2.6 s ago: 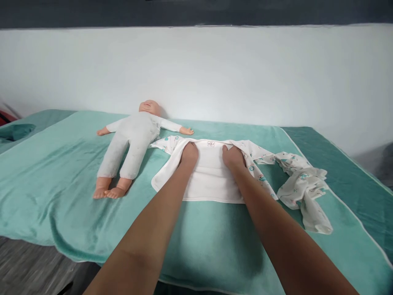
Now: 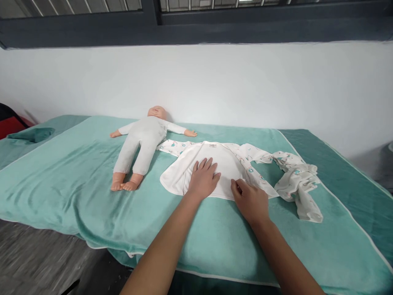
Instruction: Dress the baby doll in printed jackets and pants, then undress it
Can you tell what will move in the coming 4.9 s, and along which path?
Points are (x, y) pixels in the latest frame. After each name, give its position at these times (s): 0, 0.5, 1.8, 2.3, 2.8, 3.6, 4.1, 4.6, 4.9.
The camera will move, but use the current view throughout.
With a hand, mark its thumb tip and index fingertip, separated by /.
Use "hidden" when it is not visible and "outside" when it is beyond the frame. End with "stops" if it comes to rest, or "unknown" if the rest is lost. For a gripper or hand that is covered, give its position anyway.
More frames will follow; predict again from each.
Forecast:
left hand: (219, 172)/(217, 164) (219, 172)/(218, 165) (218, 171)/(218, 166) (217, 171)/(218, 165) (219, 170)/(220, 165) (240, 153)/(241, 144) (241, 162)/(245, 148) (238, 164)/(250, 151) (250, 165)/(252, 164)
right hand: (233, 180)/(236, 191) (249, 159)/(248, 157) (277, 159)/(279, 148) (239, 167)/(241, 164) (254, 158)/(254, 156) (244, 162)/(244, 158) (248, 161)/(248, 156) (249, 164)/(250, 156) (265, 151)/(265, 157)

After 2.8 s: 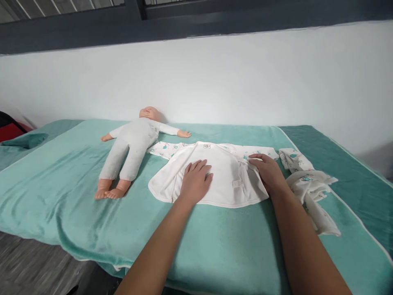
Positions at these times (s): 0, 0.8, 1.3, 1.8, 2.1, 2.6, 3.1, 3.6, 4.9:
white printed baby jacket: (214, 173) (209, 172) (209, 173) (208, 173) (208, 173) (209, 172) (208, 173) (198, 177) (199, 175)
left hand: (212, 173)/(213, 167) (233, 155)/(235, 144) (236, 164)/(240, 148) (233, 166)/(245, 152) (245, 167)/(247, 165) (259, 178)/(253, 178) (272, 205)/(275, 202) (176, 158)/(177, 155) (167, 154)/(168, 149)
right hand: (249, 159)/(249, 157) (237, 164)/(238, 159) (243, 163)/(244, 157) (244, 166)/(246, 157) (260, 152)/(261, 159) (280, 148)/(277, 159) (274, 147)/(272, 157) (196, 158)/(201, 149) (187, 155)/(187, 148)

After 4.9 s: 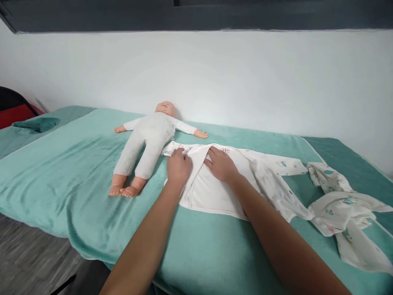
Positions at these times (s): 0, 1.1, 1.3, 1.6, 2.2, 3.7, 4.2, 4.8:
baby doll with white cloth body: (152, 133) (152, 133) (152, 133) (152, 133) (152, 133) (155, 125) (229, 167) (237, 172)
left hand: (185, 155)/(185, 149) (189, 155)/(192, 153) (192, 155)/(194, 152) (193, 156)/(194, 152) (193, 156)/(194, 152) (143, 118)/(149, 119) (227, 165)/(222, 153) (218, 164)/(212, 158)
right hand: (206, 158)/(205, 150) (226, 160)/(230, 152) (229, 162)/(234, 154) (234, 162)/(238, 152) (238, 162)/(246, 154) unknown

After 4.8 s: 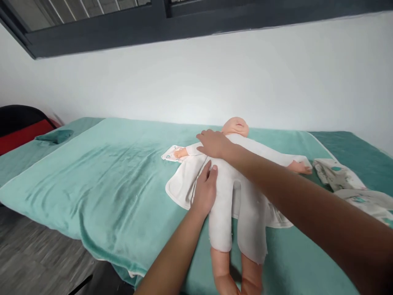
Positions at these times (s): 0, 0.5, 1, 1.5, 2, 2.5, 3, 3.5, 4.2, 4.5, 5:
baby doll with white cloth body: (237, 172) (242, 174) (243, 178) (241, 176) (241, 175) (240, 171) (236, 169) (228, 171) (227, 174) stops
white printed baby jacket: (221, 180) (212, 183) (210, 184) (209, 183) (208, 182) (211, 180) (209, 176) (215, 171) stops
left hand: (215, 165)/(211, 160) (190, 158)/(189, 155) (179, 150)/(178, 154) (201, 149)/(201, 153) (209, 155)/(206, 162) (211, 143)/(210, 149) (212, 133)/(211, 138) (232, 135)/(225, 140) (176, 161)/(175, 151) (163, 160)/(166, 149) (183, 160)/(187, 153)
right hand: (199, 147)/(200, 142) (204, 147)/(209, 145) (200, 154)/(211, 154) (203, 154)/(210, 155) (219, 144)/(215, 142) (267, 147)/(266, 148) (261, 146)/(258, 141) (249, 154)/(247, 144) (248, 153)/(247, 144) (252, 153)/(252, 147) (293, 154)/(295, 153)

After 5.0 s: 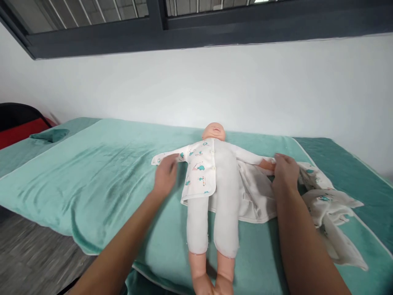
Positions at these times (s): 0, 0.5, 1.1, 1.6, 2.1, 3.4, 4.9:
baby doll with white cloth body: (214, 175) (214, 175) (212, 171) (208, 170) (208, 168) (213, 172) (210, 177)
white printed baby jacket: (206, 170) (207, 177) (244, 187) (245, 181) (254, 176) (214, 167) (212, 169)
left hand: (173, 160)/(177, 154) (219, 145)/(220, 143) (255, 156)/(258, 151) (242, 158)/(245, 157) (243, 171)/(239, 161) (220, 144)/(225, 142) (191, 167)/(194, 157)
right hand: (274, 156)/(276, 156) (269, 152)/(269, 151) (256, 158)/(257, 152) (271, 156)/(281, 163) (284, 148)/(270, 155) (229, 177)/(230, 178) (236, 210)/(226, 200)

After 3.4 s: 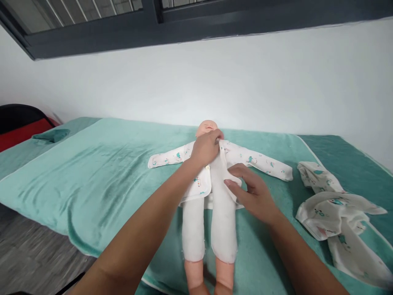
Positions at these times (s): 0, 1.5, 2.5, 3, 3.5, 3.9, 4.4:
left hand: (218, 143)/(224, 141) (187, 168)/(191, 157) (177, 206)/(181, 192) (191, 162)/(190, 154) (196, 156)/(193, 151) (193, 157)/(188, 149) (193, 158)/(191, 151)
right hand: (226, 179)/(227, 181) (234, 215)/(222, 204) (241, 211)/(240, 195) (233, 165)/(239, 167) (243, 163)/(249, 160) (270, 164)/(282, 163) (277, 163)/(292, 153)

